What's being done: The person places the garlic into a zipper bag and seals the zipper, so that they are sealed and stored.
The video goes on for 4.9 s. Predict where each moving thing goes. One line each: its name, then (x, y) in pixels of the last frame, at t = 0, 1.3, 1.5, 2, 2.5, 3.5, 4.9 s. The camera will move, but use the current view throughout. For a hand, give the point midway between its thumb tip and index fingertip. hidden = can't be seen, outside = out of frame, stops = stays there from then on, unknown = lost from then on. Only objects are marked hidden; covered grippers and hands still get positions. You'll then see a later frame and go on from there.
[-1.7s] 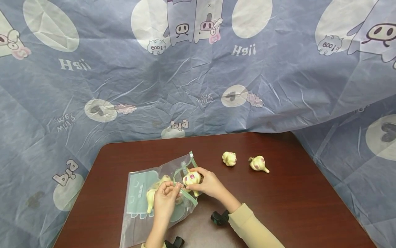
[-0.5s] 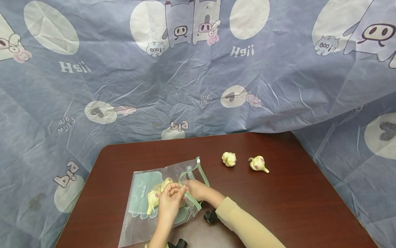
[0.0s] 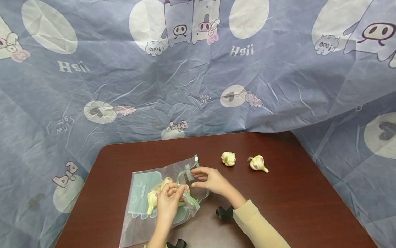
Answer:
garlic bulb with long stem: (257, 163) (257, 162) (257, 162) (257, 162) (257, 162) (209, 168) (190, 188)
right hand: (196, 178) (263, 158) (263, 159) (262, 161) (262, 161) (213, 168) (193, 188)

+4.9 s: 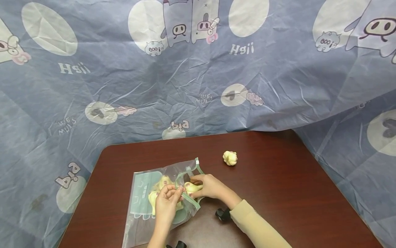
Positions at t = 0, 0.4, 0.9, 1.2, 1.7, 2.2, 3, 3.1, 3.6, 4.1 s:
round lumpy garlic bulb: (230, 158) (230, 158) (230, 158) (230, 158) (230, 158) (228, 159) (234, 159) (234, 159) (235, 159) (224, 167)
right hand: (194, 187) (203, 176) (230, 157) (237, 155) (233, 157) (232, 158) (236, 158) (237, 158) (237, 158) (226, 167)

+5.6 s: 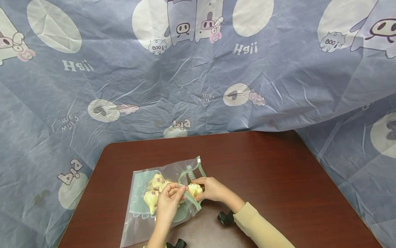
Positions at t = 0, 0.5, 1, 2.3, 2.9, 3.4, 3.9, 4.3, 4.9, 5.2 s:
clear zipper bag with green seal: (162, 200) (162, 200) (162, 200) (163, 199) (164, 201) (165, 201) (167, 202) (168, 202) stops
round lumpy garlic bulb: (195, 189) (192, 191) (196, 202) stops
left hand: (188, 187) (190, 188) (189, 188) (192, 191) (195, 194) (202, 201) (209, 210) (210, 214) (210, 216) (208, 210)
right hand: (198, 191) (196, 192) (200, 185) (214, 165) (207, 166) (205, 170) (206, 168) stops

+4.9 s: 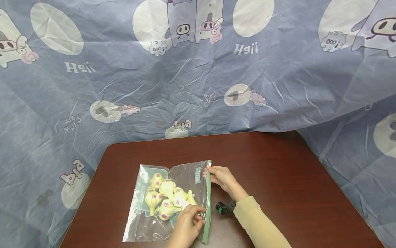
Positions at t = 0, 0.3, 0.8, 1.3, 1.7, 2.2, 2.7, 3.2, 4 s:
left hand: (211, 217) (208, 211) (197, 181) (202, 158) (209, 157) (212, 161) (211, 163) stops

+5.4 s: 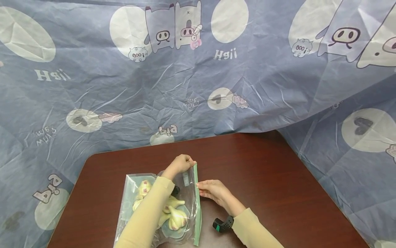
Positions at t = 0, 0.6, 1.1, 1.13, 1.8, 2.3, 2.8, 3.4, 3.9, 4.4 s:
clear zipper bag with green seal: (160, 209) (159, 209) (159, 208) (159, 208) (160, 209) (161, 209) (162, 208) (163, 208) (166, 206) (174, 202)
garlic bulb with long stem: (172, 203) (172, 203) (172, 203) (172, 203) (172, 203) (172, 203) (172, 203) (171, 202) (175, 200) (182, 195)
round lumpy garlic bulb: (178, 219) (178, 219) (178, 219) (178, 219) (178, 219) (178, 219) (178, 219) (177, 219) (181, 217) (189, 212)
left hand: (198, 165) (197, 164) (197, 163) (197, 163) (199, 164) (200, 164) (201, 164) (192, 159) (148, 180) (144, 195)
right hand: (201, 186) (200, 205) (200, 222) (200, 223) (203, 241) (203, 201) (202, 195) (203, 195) (207, 193) (215, 188)

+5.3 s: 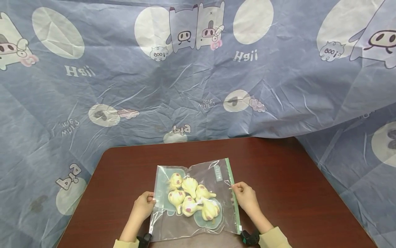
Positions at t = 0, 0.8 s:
clear zipper bag with green seal: (194, 199) (202, 197)

